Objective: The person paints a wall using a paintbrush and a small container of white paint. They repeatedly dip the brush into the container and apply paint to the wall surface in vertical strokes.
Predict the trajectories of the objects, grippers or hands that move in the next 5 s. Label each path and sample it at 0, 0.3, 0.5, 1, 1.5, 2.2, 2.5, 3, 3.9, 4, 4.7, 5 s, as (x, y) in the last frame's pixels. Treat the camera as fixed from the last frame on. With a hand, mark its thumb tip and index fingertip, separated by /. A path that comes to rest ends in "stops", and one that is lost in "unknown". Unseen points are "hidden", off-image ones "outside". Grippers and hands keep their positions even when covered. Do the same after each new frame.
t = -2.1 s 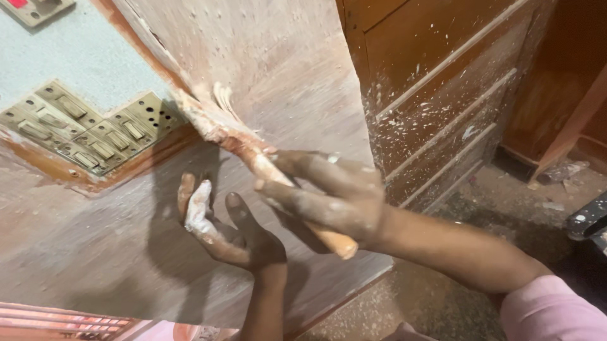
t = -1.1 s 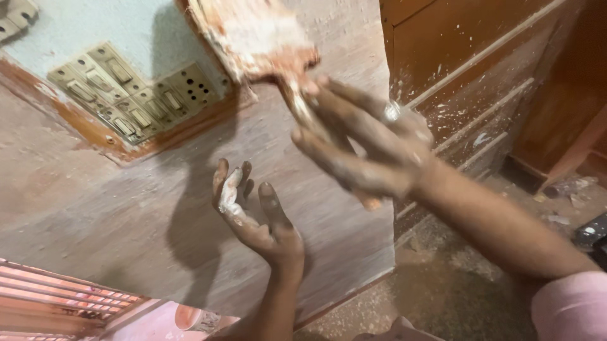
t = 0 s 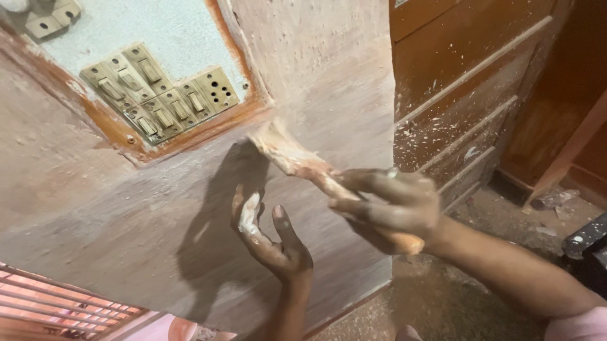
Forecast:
wooden-handled paintbrush: (322, 177) (363, 101) (366, 147) (445, 107) (431, 101) (394, 145) (436, 145) (406, 145) (427, 157) (421, 173) (553, 164) (524, 178)
left hand: (276, 210)/(253, 198) (284, 216)/(262, 204) (292, 211)/(271, 198) (318, 200)/(300, 187) (334, 197)/(316, 182) (321, 203)/(299, 192) (317, 207)/(296, 196) (301, 218)/(282, 207) (302, 241)/(286, 228) (319, 239)/(303, 226) (453, 207)/(445, 195) (460, 216)/(448, 206)
right hand: (337, 200)/(336, 195) (376, 117)/(385, 120) (387, 164)/(394, 165) (444, 126)/(443, 129) (444, 121)/(447, 131) (410, 164)/(420, 173) (431, 163)/(434, 166) (412, 172)/(419, 172) (431, 173)/(434, 178) (421, 188)/(423, 193) (583, 177)/(586, 170) (559, 182)/(558, 179)

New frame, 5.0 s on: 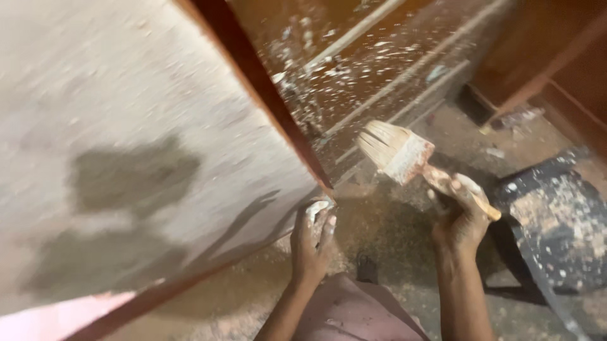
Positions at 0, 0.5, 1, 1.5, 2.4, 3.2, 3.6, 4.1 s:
wooden-handled paintbrush: (427, 170) (426, 166) (469, 206) (453, 207) (222, 253) (111, 274) (216, 229) (206, 232)
left hand: (333, 217)/(325, 202) (339, 122)/(307, 117) (324, 101)/(296, 98) (342, 120)/(315, 119) (148, 250)/(148, 235) (76, 267)/(60, 252) (131, 262)/(118, 247) (122, 278)/(108, 266)
right hand: (458, 185)/(462, 177) (456, 177)/(459, 171) (501, 222)/(497, 213) (480, 219)/(482, 210) (245, 295)/(251, 279) (125, 295)/(133, 299) (211, 248)/(220, 252) (219, 272)/(227, 263)

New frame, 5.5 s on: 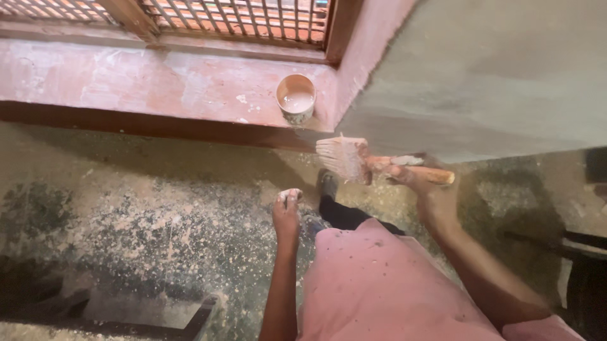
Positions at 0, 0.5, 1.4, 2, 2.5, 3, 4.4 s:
wooden-handled paintbrush: (377, 164) (336, 138) (284, 72) (299, 77) (308, 68) (301, 104) (494, 203)
left hand: (292, 192)/(298, 192) (283, 153)/(283, 158) (253, 101)/(255, 106) (257, 100)/(259, 107) (257, 104)/(258, 112) (266, 105)/(268, 112) (411, 154)/(410, 147)
right hand: (396, 170)/(397, 164) (351, 151)/(349, 141) (279, 72)/(290, 73) (292, 79)/(299, 77) (304, 67)/(310, 66) (294, 125)/(295, 112) (506, 231)/(508, 222)

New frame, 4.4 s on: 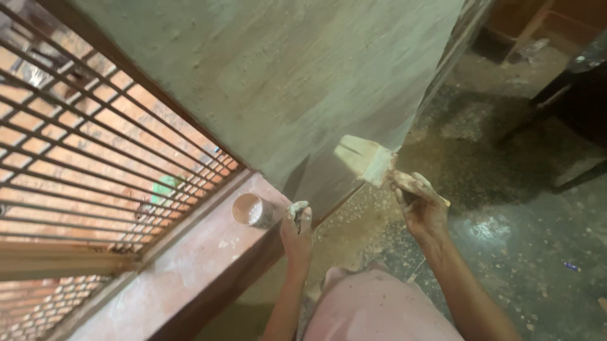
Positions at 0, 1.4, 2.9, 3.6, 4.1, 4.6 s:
wooden-handled paintbrush: (391, 174) (356, 146) (366, 156) (367, 157) (336, 187) (283, 231)
left hand: (306, 211)/(303, 206) (263, 223)/(251, 216) (278, 224)/(265, 215) (290, 228)/(272, 222) (271, 238)/(257, 231) (242, 250)/(229, 241)
right hand: (416, 184)/(414, 173) (357, 168)/(363, 163) (364, 172)/(369, 167) (369, 173)/(374, 169) (340, 199)/(341, 194) (299, 240)/(295, 235)

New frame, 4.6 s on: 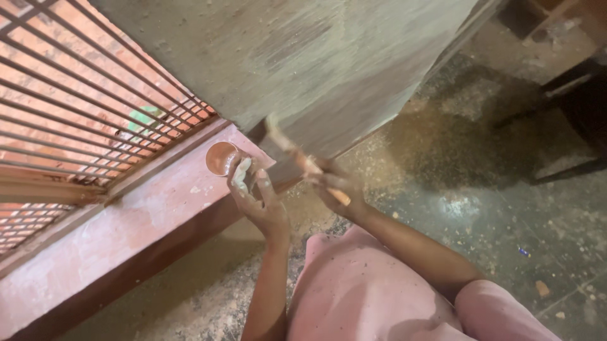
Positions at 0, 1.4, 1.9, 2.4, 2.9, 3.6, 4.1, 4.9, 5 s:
wooden-handled paintbrush: (303, 161) (377, 117) (467, 78) (398, 119) (369, 132) (334, 147) (367, 123) (422, 95) (425, 95)
left hand: (261, 172)/(247, 161) (324, 146)/(311, 136) (371, 127)/(359, 117) (366, 129)/(349, 117) (348, 146)/(328, 135) (298, 167)/(282, 158) (298, 170)/(285, 160) (347, 161)/(329, 149) (358, 156)/(340, 144)
right hand: (319, 173)/(316, 167) (388, 137)/(387, 124) (460, 94)/(464, 88) (415, 134)/(410, 123) (380, 154)/(379, 145) (349, 162)/(342, 148) (368, 148)/(369, 137) (415, 115)/(420, 108) (415, 119)/(419, 113)

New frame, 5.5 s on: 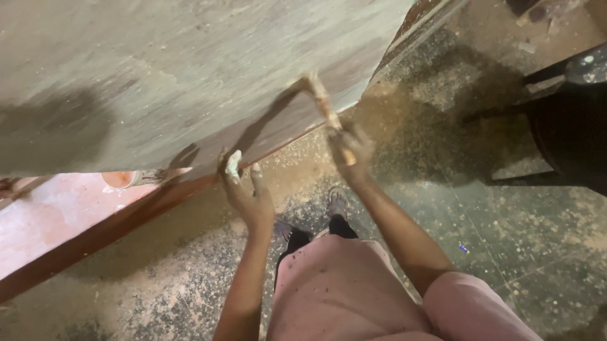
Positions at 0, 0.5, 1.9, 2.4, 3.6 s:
wooden-handled paintbrush: (328, 114) (278, 145) (366, 96) (329, 152) (279, 209)
left hand: (253, 170)/(231, 151) (271, 162)/(249, 143) (283, 162)/(259, 142) (245, 200)/(230, 191) (140, 189)/(153, 192)
right hand: (326, 133)/(327, 131) (296, 167)/(296, 156) (362, 116)/(362, 111) (340, 157)/(337, 152) (293, 215)/(295, 207)

